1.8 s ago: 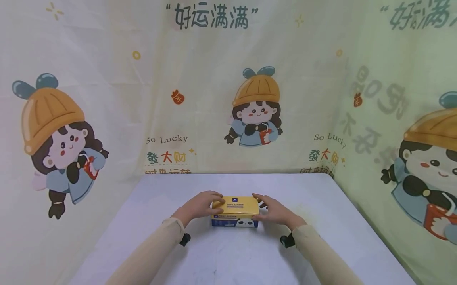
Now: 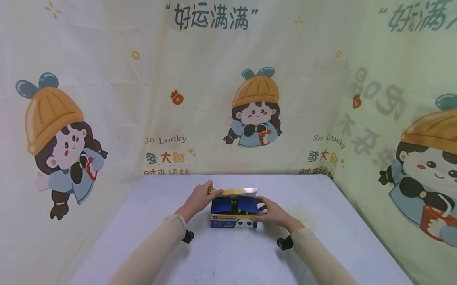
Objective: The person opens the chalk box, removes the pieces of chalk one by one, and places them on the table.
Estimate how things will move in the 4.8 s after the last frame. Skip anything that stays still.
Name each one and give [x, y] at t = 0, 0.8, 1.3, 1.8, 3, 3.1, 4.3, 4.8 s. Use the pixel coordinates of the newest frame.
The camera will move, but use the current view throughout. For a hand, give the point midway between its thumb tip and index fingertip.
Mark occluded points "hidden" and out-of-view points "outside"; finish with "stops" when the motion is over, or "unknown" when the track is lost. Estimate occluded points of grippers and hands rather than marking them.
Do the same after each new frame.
left hand: [216, 195] [218, 191] [226, 196] [222, 196] [227, 203] stops
right hand: [252, 211] [252, 204] [254, 194] [260, 188] [256, 211] [255, 211] [253, 210] [254, 206]

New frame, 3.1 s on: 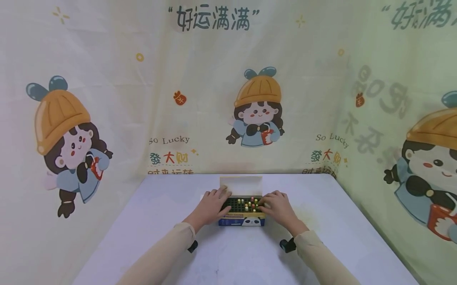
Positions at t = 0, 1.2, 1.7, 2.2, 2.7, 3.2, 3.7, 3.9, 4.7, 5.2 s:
green chalk stick: hidden hidden hidden [256, 201] [257, 200] [258, 197] [270, 188] [276, 189] [288, 192] [299, 200]
right hand: [258, 210] [256, 209] [256, 205] [256, 205] [257, 202] [258, 199] [270, 194] [277, 196] [289, 198] [303, 207]

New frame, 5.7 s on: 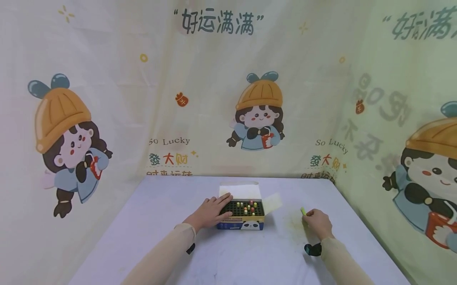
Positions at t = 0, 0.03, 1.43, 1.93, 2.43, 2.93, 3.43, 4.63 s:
right hand: [308, 220] [308, 220] [260, 202] [254, 214] [251, 212] [252, 208] stops

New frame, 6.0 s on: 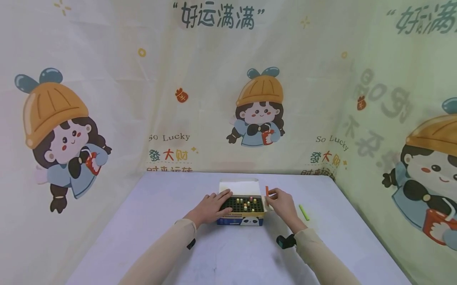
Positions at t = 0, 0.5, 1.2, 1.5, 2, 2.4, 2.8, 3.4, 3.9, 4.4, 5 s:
orange chalk stick: [267, 192] [280, 194] [293, 203] [295, 207] [299, 208] [301, 209] [301, 210] [303, 211] stops
right hand: [269, 198] [282, 200] [297, 209] [301, 213] [306, 216] [306, 216] [301, 203] [273, 190] [255, 212] [253, 214] [252, 210]

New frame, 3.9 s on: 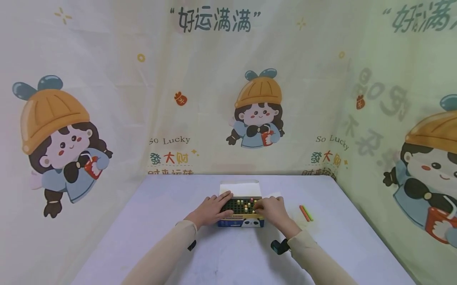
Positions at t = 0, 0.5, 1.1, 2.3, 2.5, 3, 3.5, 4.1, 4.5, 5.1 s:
yellow chalk stick: hidden hidden [252, 207] [252, 208] [252, 208] [253, 205] [255, 202] [262, 195] [278, 191] [289, 195]
right hand: [255, 213] [253, 215] [252, 211] [251, 210] [252, 212] [252, 207] [254, 207] [261, 203] [279, 200] [290, 204]

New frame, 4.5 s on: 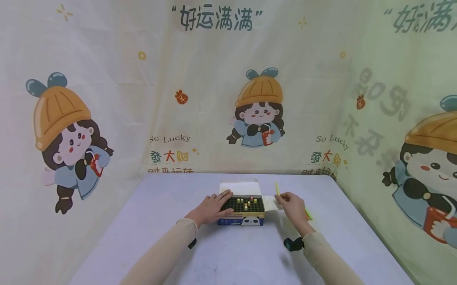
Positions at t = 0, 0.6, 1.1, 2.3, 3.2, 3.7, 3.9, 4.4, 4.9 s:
yellow chalk stick: [278, 190] [288, 194] [297, 209] [300, 208] [301, 212] stops
right hand: [278, 199] [290, 203] [301, 213] [302, 211] [247, 206] [244, 210] [244, 210] [242, 210] [243, 207]

